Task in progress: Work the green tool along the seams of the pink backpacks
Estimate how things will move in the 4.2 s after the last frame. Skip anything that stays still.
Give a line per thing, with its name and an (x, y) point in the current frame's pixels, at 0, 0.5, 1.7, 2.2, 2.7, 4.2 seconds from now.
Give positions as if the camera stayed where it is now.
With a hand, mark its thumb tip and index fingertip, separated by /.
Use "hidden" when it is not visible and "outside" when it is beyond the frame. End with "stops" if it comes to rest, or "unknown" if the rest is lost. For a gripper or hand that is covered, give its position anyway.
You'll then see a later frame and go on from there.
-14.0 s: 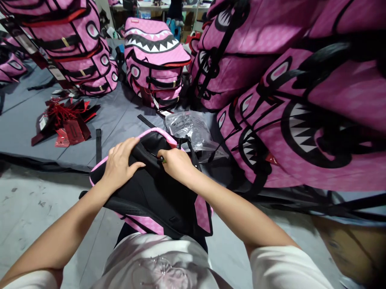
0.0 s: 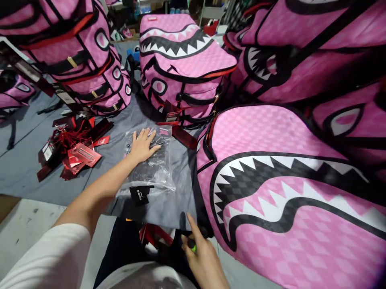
pink shark-mouth backpack: (184, 58) (184, 58) (171, 61) (96, 283) (132, 276) (124, 232)
green pen-shaped tool: (192, 245) (156, 183) hidden hidden hidden outside
clear plastic bag of black tags: (148, 163) (145, 155) (133, 124) stops
left hand: (159, 145)/(155, 130) (141, 186)/(138, 169) (126, 133)/(117, 123) unknown
right hand: (184, 235)/(186, 211) (149, 181)/(160, 164) (177, 96)/(179, 90) outside outside outside

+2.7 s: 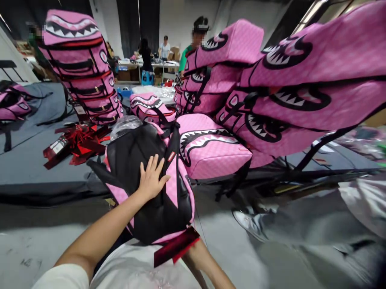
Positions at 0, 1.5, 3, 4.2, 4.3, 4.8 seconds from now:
pink shark-mouth backpack: (148, 181) (138, 172) (136, 161) stops
green pen-shaped tool: hidden (183, 184) (178, 171) (181, 168) stops
left hand: (166, 175)/(161, 159) (159, 171)/(158, 163) (162, 170)/(161, 173) stops
right hand: (173, 233)/(172, 228) (182, 168)/(176, 182) (170, 166)/(171, 171) stops

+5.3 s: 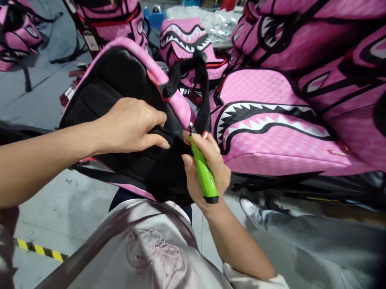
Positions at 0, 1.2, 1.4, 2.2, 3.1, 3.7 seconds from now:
pink shark-mouth backpack: (133, 124) (160, 167) (160, 169) (157, 167) (155, 165) (154, 164)
green pen-shaped tool: (203, 167) (171, 162) (172, 157) (166, 148) (160, 148) (158, 147)
left hand: (167, 143)/(151, 133) (158, 149)/(168, 113) (157, 146)/(169, 113) (154, 140)/(169, 118) (159, 143)/(161, 116) (157, 142)/(160, 116)
right hand: (183, 157)/(189, 138) (158, 164)/(158, 153) (164, 156)/(166, 141) (157, 149)/(157, 146) (158, 150)/(151, 148) (157, 150)/(150, 147)

